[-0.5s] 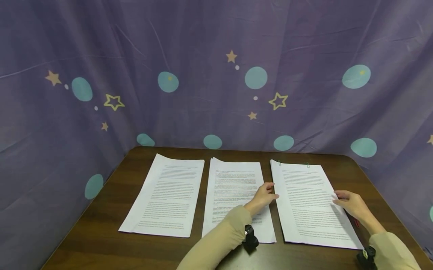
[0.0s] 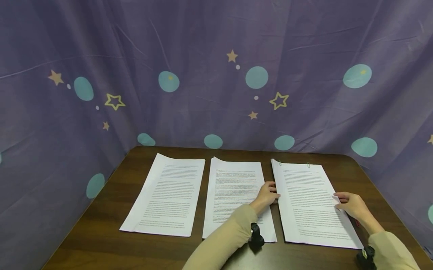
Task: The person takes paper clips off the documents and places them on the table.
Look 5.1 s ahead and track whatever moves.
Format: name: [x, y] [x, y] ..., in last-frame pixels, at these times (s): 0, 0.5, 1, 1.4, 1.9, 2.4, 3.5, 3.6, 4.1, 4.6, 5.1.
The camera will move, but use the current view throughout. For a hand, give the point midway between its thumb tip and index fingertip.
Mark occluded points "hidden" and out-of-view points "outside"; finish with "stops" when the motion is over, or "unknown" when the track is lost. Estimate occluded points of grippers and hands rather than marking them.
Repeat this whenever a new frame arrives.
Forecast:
printed paper document: [312, 202] [309, 201] [299, 197] [285, 194] [266, 192] [251, 191] [252, 194] stops
green paper clip: [280, 164] [282, 158] [276, 150] [262, 145] [243, 142] [228, 142] [230, 145] [230, 145] [231, 146] [235, 147] [247, 142]
left hand: [273, 188] [272, 192] [262, 188] [246, 183] [227, 183] [213, 184] [212, 187] stops
right hand: [331, 201] [329, 201] [322, 196] [311, 189] [295, 185] [282, 178] [238, 143] [236, 142] [230, 142] [231, 143] [244, 139]

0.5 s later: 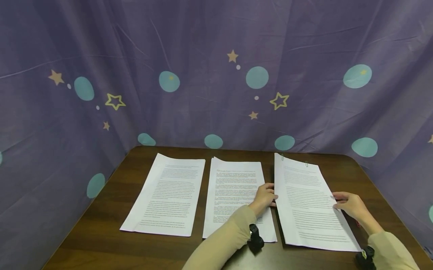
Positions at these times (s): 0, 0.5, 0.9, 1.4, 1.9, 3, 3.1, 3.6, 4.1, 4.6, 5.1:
printed paper document: [309, 201] [300, 197] [285, 194] [267, 192] [252, 191] [252, 194] [252, 194] [252, 196] [254, 197] [253, 196] [251, 195]
green paper clip: [282, 158] [277, 150] [262, 145] [243, 142] [228, 142] [231, 145] [230, 145] [231, 146] [235, 147] [248, 142] [280, 155]
left hand: [272, 192] [262, 188] [246, 183] [228, 183] [213, 184] stops
right hand: [330, 201] [322, 196] [311, 189] [296, 185] [283, 178] [238, 143] [236, 142] [231, 142] [231, 143] [244, 139] [279, 150]

